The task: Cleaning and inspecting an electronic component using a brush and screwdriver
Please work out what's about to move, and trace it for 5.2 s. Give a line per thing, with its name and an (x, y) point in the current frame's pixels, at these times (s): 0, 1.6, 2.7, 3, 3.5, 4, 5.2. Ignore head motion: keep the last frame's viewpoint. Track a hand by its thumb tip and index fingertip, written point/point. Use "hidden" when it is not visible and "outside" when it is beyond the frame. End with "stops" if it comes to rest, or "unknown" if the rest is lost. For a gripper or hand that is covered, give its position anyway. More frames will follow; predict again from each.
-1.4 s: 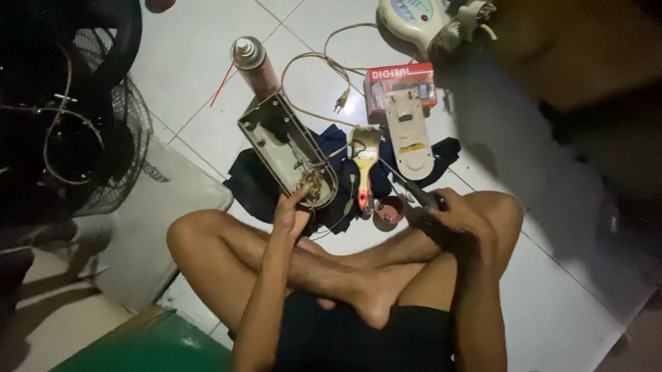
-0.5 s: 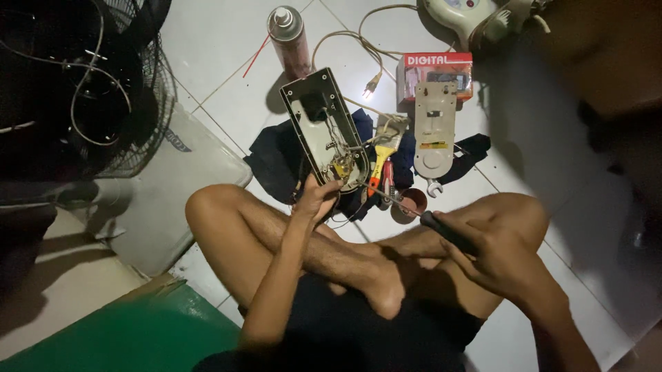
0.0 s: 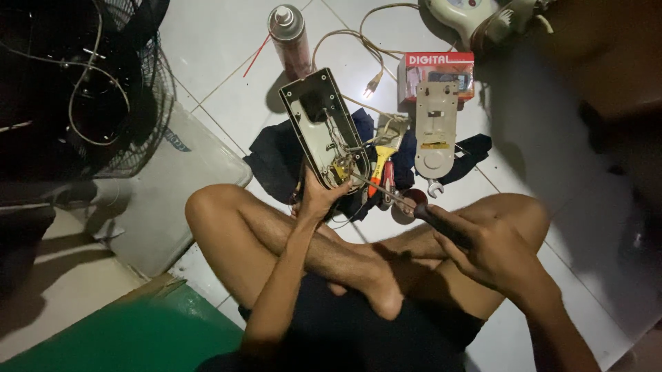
open beige fan base housing with wiring: (326, 130) (332, 128) (346, 133) (345, 132) (343, 127) (334, 126) (336, 123)
long black-handled screwdriver: (421, 211) (420, 212) (403, 207) (403, 204) (392, 204) (405, 196) (398, 189)
left hand: (349, 184)/(323, 152) (351, 176)/(324, 149) (350, 167)/(345, 171) (351, 167)/(346, 166) (350, 161)/(344, 164) (345, 157)/(340, 158) (340, 163)/(340, 155)
right hand: (442, 239)/(430, 208) (443, 242)/(425, 211) (435, 216)/(431, 205) (412, 202)/(413, 188) (403, 237)/(399, 221) (414, 223)/(423, 190) (405, 221)/(395, 174)

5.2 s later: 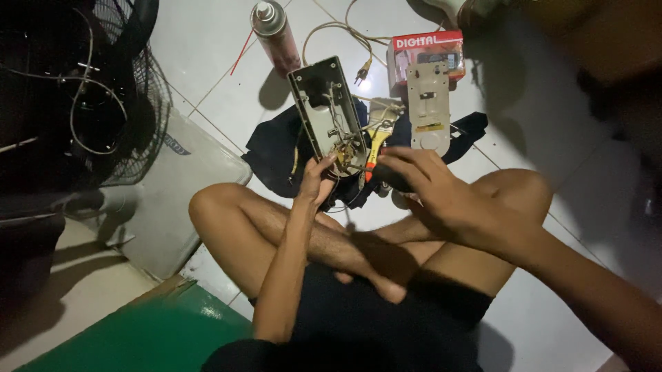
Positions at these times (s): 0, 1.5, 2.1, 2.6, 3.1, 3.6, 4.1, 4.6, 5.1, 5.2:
long black-handled screwdriver: (385, 173) (380, 161) (388, 155) (432, 145) (420, 135) (414, 139) (390, 144) (395, 140) stops
left hand: (334, 155)/(335, 148) (347, 173)/(336, 152) (351, 173)/(338, 150) (345, 175)/(335, 154) (345, 173)/(333, 150) (342, 172)/(331, 150) (342, 171)/(331, 149) (346, 175)/(335, 152) stops
right hand: (395, 204)/(380, 158) (382, 182)/(384, 136) (389, 171)/(389, 126) (437, 145)/(458, 115) (449, 137)/(458, 140) (432, 144)/(442, 146) (405, 166)/(414, 156) (352, 171)/(358, 163) (347, 171)/(349, 165) (348, 171)/(349, 166)

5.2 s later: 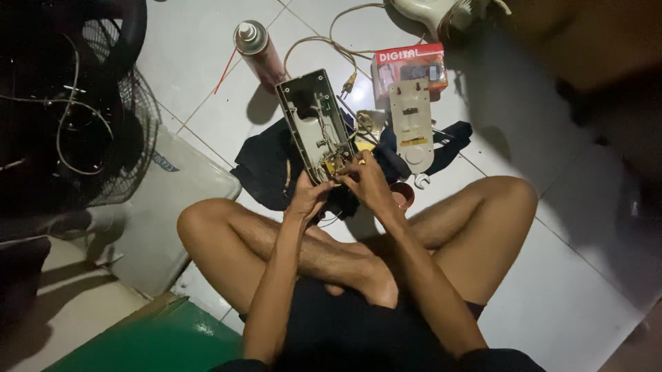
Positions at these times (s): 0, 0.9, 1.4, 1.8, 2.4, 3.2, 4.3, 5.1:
open beige fan base housing with wiring: (317, 126) (336, 136) (343, 134) stops
small metal screw: hidden (368, 200) (359, 211) (351, 202) (361, 207) (363, 206) (369, 220) (387, 230)
small metal screw: hidden hidden hidden hidden hidden hidden (400, 199) (393, 232)
left hand: (337, 186)/(325, 165) (336, 187)/(314, 155) (361, 217)/(357, 210) (351, 206)/(348, 204) (363, 212)/(358, 210) (364, 211)/(359, 209) (372, 222)/(366, 221) (387, 232)/(383, 233)
right hand: (339, 180)/(340, 175) (370, 206)/(372, 198) (364, 214)/(361, 206) (410, 192)/(409, 186) (396, 193)/(403, 188) (393, 193)/(393, 189) (398, 203)/(400, 196) (399, 236)/(398, 235)

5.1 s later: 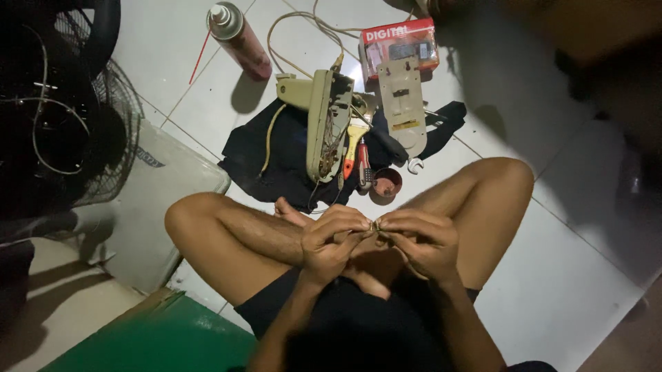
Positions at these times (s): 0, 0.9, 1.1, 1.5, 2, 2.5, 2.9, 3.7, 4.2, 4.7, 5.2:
small metal screw: (370, 225) (368, 227) (368, 228) (368, 234) (372, 237) (373, 240) (373, 239) (372, 239) (373, 240) (370, 216) hidden
small metal screw: (378, 226) (375, 228) (375, 229) (376, 235) (380, 237) (380, 241) (380, 239) (380, 239) (380, 240) (395, 196) (392, 183)
left hand: (370, 227)/(366, 228) (369, 233)/(364, 232) (369, 233)/(365, 232) (369, 237)/(365, 235) (371, 241)/(367, 237) (371, 243)/(369, 243) (371, 245)/(367, 242) (369, 247)/(365, 244) (369, 246)/(367, 245) (364, 221)/(367, 216) (385, 189)/(384, 187)
right hand: (383, 230)/(383, 229) (381, 233)/(378, 234) (380, 233)/(377, 235) (381, 238)/(379, 240) (388, 242)/(386, 245) (392, 247)/(384, 245) (386, 243)/(385, 245) (385, 245)/(384, 246) (386, 246)/(385, 246) (398, 203)/(395, 201) (396, 189)/(392, 182)

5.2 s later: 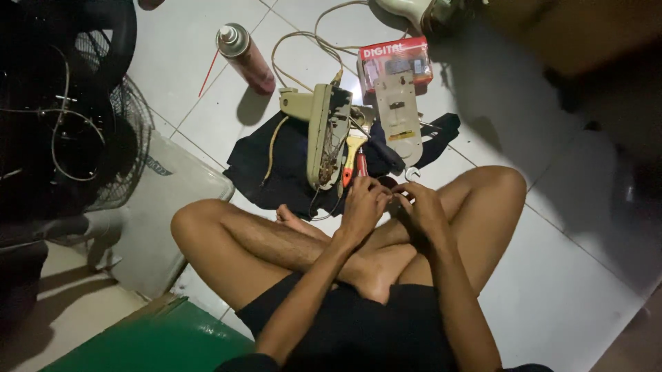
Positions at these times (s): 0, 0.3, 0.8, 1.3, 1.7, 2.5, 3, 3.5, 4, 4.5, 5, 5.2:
open beige fan base housing with wiring: (327, 134) (327, 134) (327, 134) (326, 132) (317, 134) (303, 133) (309, 135) (309, 132) (310, 132) (310, 134) (316, 139) (316, 136)
long black-handled screwdriver: (376, 144) (376, 144) (376, 144) (376, 144) (377, 150) (409, 178) (359, 186) (362, 183) (364, 186) (363, 185) (372, 180) (374, 176)
left hand: (386, 198)/(386, 196) (385, 197)/(380, 196) (369, 184)/(363, 181) (332, 175)/(321, 166) (323, 177)/(312, 164) (313, 177)/(311, 166) (328, 179)/(317, 172) (327, 179)/(317, 173) (326, 179)/(317, 171) (327, 181)/(318, 172) (332, 183)/(323, 171) (327, 180)/(319, 172)
right hand: (398, 198)/(393, 192) (395, 197)/(392, 188) (396, 199)/(391, 192) (401, 194)/(396, 186) (396, 167)/(399, 157) (444, 197)/(452, 187) (403, 200)/(395, 180) (394, 196)/(389, 179) (396, 200)/(393, 182) (398, 198)/(391, 181) (395, 184)/(396, 181) (397, 184)/(393, 176)

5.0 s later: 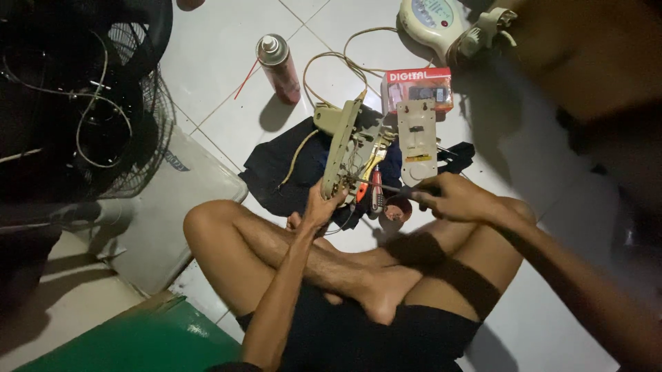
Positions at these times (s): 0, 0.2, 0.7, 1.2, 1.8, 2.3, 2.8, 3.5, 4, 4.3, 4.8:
long black-handled screwdriver: (408, 192) (409, 189) (400, 194) (402, 185) (403, 186) (405, 183) (405, 180) (401, 175) (401, 173) (404, 177) (407, 181)
right hand: (416, 199)/(416, 197) (418, 199)/(414, 191) (402, 206)/(417, 202) (423, 191)/(412, 179) (417, 196)/(414, 175) (418, 192)/(415, 170) (424, 191)/(416, 157) (419, 181)/(409, 149) (421, 179)/(409, 152) (413, 179)/(424, 151) (419, 181)/(431, 173)

